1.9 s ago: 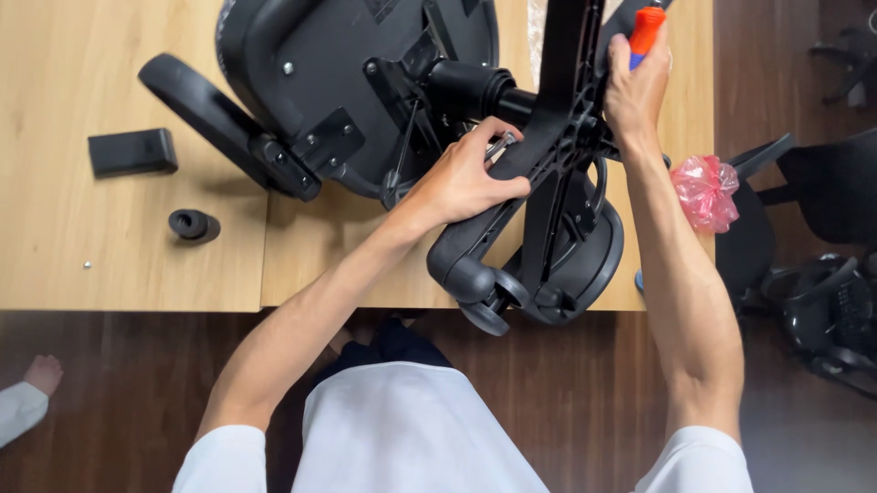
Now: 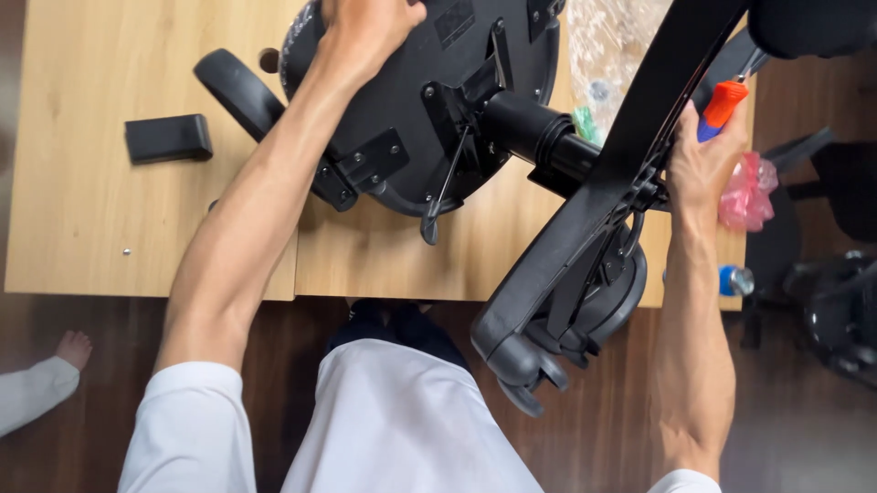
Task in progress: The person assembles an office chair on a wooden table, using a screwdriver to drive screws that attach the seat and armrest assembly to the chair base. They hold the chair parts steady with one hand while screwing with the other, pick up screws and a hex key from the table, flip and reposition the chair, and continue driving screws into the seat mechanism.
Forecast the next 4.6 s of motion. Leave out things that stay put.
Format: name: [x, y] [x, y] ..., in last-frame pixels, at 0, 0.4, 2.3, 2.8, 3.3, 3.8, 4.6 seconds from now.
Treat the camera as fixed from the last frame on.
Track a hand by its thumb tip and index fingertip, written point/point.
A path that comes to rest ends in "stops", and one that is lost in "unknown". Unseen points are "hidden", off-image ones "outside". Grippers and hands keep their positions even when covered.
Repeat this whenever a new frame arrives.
black office chair: [510, 120] [503, 125] [507, 112] [522, 105] [534, 105] [544, 97] [502, 76]
orange and blue screwdriver: [724, 101] [716, 109] [698, 150] [713, 155] [716, 147] [725, 139] [531, 155]
long silver bolt: hidden hidden hidden hidden hidden [380, 144] [317, 184]
left hand: [340, 7]/[335, 2] [353, 41]/[348, 37] unknown
right hand: [689, 102]/[712, 82] [678, 106]/[705, 81] [669, 138]/[702, 123] [684, 144]/[718, 128] [687, 136]/[748, 123] [695, 131]/[766, 112] [504, 158]/[508, 134]

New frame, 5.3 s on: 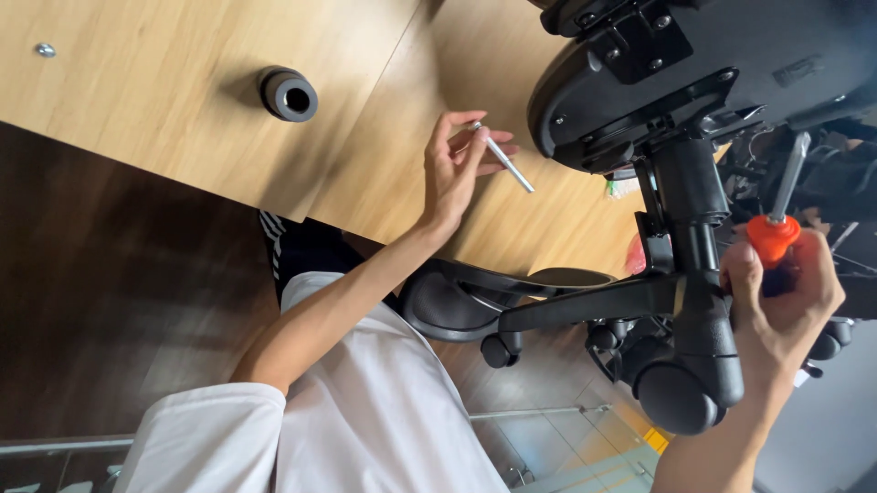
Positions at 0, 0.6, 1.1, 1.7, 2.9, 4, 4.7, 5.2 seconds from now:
orange and blue screwdriver: [771, 238] [737, 197] [753, 190] [764, 163] [830, 353] [732, 212] outside outside
long silver bolt: [504, 159] [499, 166] [494, 170] [516, 162] outside outside outside outside
left hand: [481, 130]/[483, 115] [482, 139]/[484, 130] [472, 146]/[464, 146] [503, 159]/[497, 157] outside outside/[860, 181] outside outside
right hand: [733, 240]/[756, 245] [716, 202]/[713, 190] [732, 195]/[722, 187] [741, 171]/[734, 169] [786, 361]/[841, 349] [659, 264]/[762, 223] outside outside

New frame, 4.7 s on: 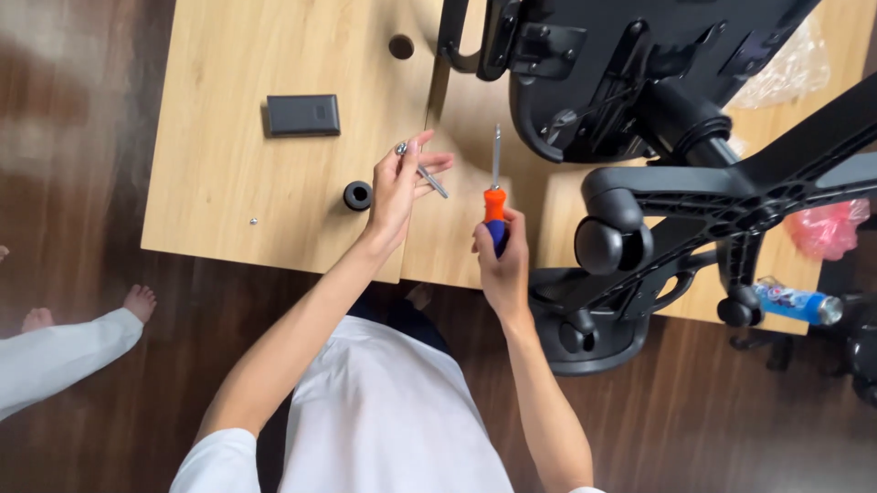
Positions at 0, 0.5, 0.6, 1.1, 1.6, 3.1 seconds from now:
orange and blue screwdriver: [495, 205] [494, 172] [487, 168] [516, 148] [545, 180] [555, 183]
long silver bolt: [423, 171] [423, 91] [419, 71] [451, 59] [518, 80] [523, 96]
left hand: [410, 140]/[430, 135] [418, 70]/[429, 74] [415, 50]/[426, 56] [455, 37]/[462, 46] [525, 56]/[529, 54] [516, 56]/[517, 63]
right hand: [478, 229]/[488, 213] [471, 172]/[483, 176] [468, 167]/[479, 173] [500, 140]/[509, 144] [532, 170]/[535, 177] [541, 176]/[546, 182]

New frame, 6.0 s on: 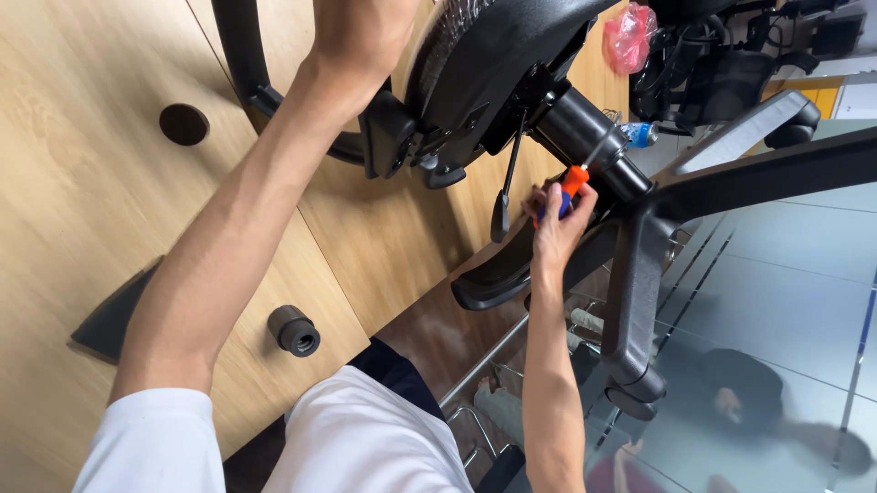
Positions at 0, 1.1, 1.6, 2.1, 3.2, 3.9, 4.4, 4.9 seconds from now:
black office chair: [555, 116] [569, 75] [574, 51] [560, 57] [513, 90] [503, 60] [520, 59] [520, 59]
orange and blue screwdriver: [574, 181] [628, 146] [644, 122] [648, 118] [620, 101] [576, 121] [577, 149] hidden
long silver bolt: hidden hidden hidden hidden [311, 173] [284, 150] [276, 96] [320, 73]
right hand: [554, 185]/[567, 181] [606, 148]/[622, 145] [621, 124]/[636, 119] [622, 120]/[639, 114] [595, 111]/[621, 87] [564, 135]/[575, 117] [567, 161]/[576, 143] [572, 173]/[573, 161]

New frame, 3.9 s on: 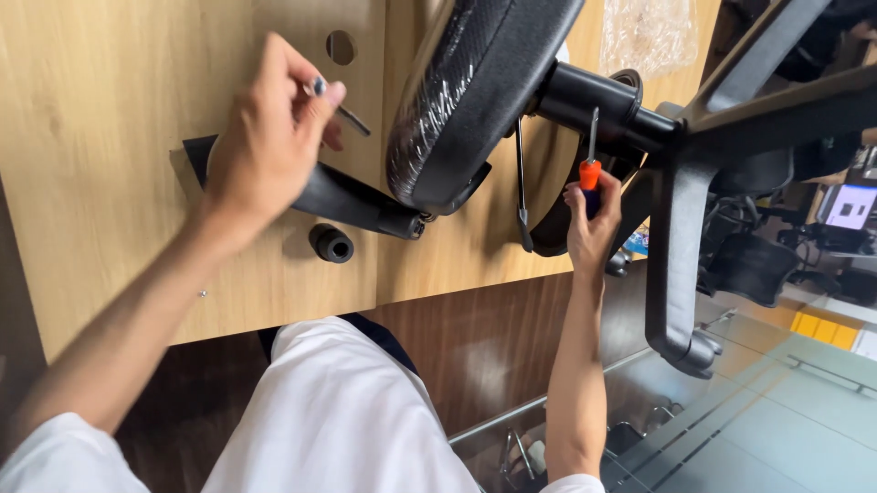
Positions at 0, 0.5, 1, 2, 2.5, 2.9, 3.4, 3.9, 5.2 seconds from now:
black office chair: [548, 93] [584, 76] stops
orange and blue screwdriver: [589, 175] [586, 199] hidden hidden hidden [553, 207] [555, 208] [523, 182] [531, 185]
long silver bolt: [341, 108] [343, 68] [376, 73] [427, 100] [378, 56] [420, 93] [518, 178] [538, 200] [435, 213]
left hand: [335, 85]/[311, 87] [298, 52]/[300, 54] [342, 51]/[352, 60] [397, 77]/[403, 88] [344, 29]/[354, 43] unknown
right hand: [577, 185]/[588, 172] [575, 209]/[586, 194] [574, 225]/[576, 216] [576, 241]/[575, 231] [565, 226]/[566, 215] [547, 221]/[555, 208] [544, 222]/[551, 213] [518, 195]/[517, 190] [529, 195]/[525, 189]

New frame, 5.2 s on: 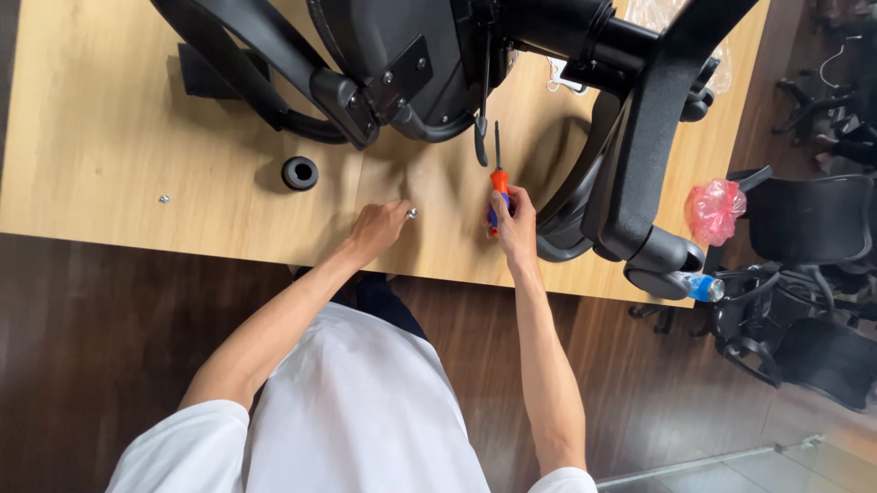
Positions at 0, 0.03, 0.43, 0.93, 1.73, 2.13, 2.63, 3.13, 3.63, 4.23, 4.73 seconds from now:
black office chair: [528, 27] [528, 27] [528, 27] [528, 27] [528, 27] [528, 27] outside outside outside [483, 36] [483, 36]
orange and blue screwdriver: [499, 182] [499, 181] [499, 182] [496, 175] [488, 177] [500, 112] [502, 53] [491, 60] [492, 60] [481, 131] [420, 233]
long silver bolt: [411, 214] [410, 212] [403, 208] [403, 209] [396, 187] [399, 183] [377, 191] [372, 196] [363, 193] [372, 194] [398, 215]
left hand: [405, 211]/[406, 211] [404, 211]/[405, 211] [401, 208]/[395, 213] [399, 210]/[398, 211] [404, 188]/[378, 165] [400, 181]/[377, 153] [379, 187]/[360, 165] [372, 193]/[367, 175] [365, 189]/[363, 172] [377, 183]/[387, 177] [419, 211]/[417, 213]
right hand: [496, 190]/[495, 189] [496, 190]/[495, 188] [495, 192]/[495, 190] [492, 185]/[492, 184] [484, 187]/[486, 183] [491, 122]/[494, 119] [498, 50]/[486, 37] [492, 62]/[485, 55] [491, 59]/[485, 60] [477, 141]/[473, 139] [410, 244]/[420, 231]

